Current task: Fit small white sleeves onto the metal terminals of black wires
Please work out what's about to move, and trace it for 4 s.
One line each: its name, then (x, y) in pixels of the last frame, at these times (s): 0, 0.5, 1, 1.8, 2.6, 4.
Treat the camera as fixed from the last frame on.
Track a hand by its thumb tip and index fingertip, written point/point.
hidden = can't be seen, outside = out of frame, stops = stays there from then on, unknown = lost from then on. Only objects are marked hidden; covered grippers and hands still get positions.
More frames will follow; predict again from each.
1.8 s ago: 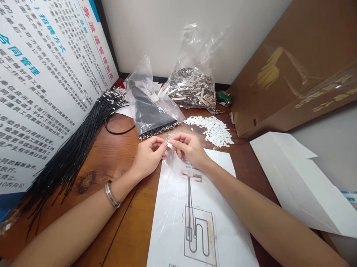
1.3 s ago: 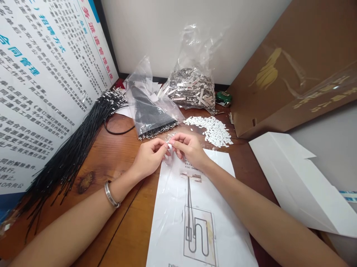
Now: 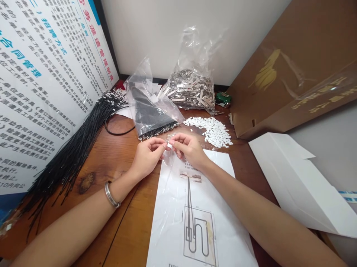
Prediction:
thin black wire with metal terminal: (126, 208) (126, 208) (127, 207) (127, 207) (132, 203) (154, 103)
small white sleeve: (170, 145) (168, 146) (169, 144) (169, 144) (187, 126) hidden
left hand: (169, 144)/(166, 146) (168, 144)/(165, 147) (168, 143)/(166, 146) (169, 143)/(166, 146) (172, 146)/(170, 148) (109, 120)/(109, 111)
right hand: (168, 141)/(170, 144) (166, 142)/(170, 145) (169, 139)/(170, 143) (169, 142)/(169, 144) (186, 124)/(189, 130) (190, 122)/(190, 124)

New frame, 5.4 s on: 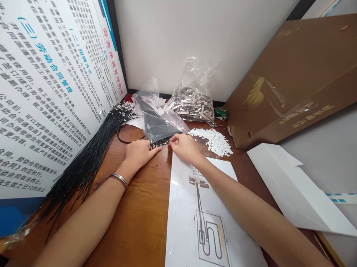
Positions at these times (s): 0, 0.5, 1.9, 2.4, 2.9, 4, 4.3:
thin black wire with metal terminal: hidden hidden (169, 149) (170, 203) (145, 224) (161, 209) (164, 209)
left hand: (162, 146)/(148, 152) (164, 146)/(148, 151) (164, 146)/(148, 150) (160, 148)/(149, 151) (176, 148)/(165, 156) (192, 175)/(185, 175) (186, 150)/(186, 169)
right hand: (173, 143)/(170, 143) (171, 138)/(171, 139) (186, 168)/(184, 171) outside outside (200, 142)/(198, 141) (198, 142)/(195, 144)

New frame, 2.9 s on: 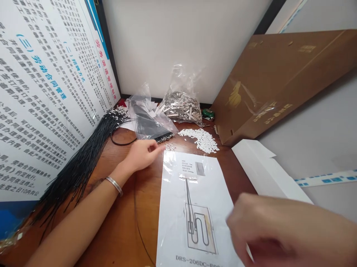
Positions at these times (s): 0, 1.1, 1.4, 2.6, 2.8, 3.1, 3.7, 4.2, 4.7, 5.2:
thin black wire with metal terminal: (136, 217) (152, 203) (154, 203) (153, 197) (153, 198) (155, 199) stops
small white sleeve: hidden hidden (185, 142) (169, 151) (170, 153) (171, 154) (169, 150) stops
left hand: (165, 147)/(156, 155) (179, 171)/(174, 172) (174, 148)/(175, 166) (172, 150)/(171, 154) (172, 151)/(170, 154) (172, 152)/(169, 154) stops
right hand: (239, 255)/(254, 258) (189, 141)/(188, 141) (187, 142)/(185, 144) (170, 149)/(168, 149) (170, 150)/(168, 149) (170, 150)/(169, 149) (170, 152)/(171, 151) stops

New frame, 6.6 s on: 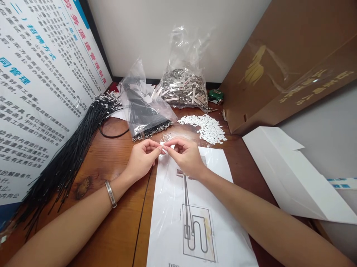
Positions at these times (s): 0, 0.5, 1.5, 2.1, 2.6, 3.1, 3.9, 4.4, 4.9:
thin black wire with metal terminal: (143, 208) (138, 206) (138, 207) (136, 208) stops

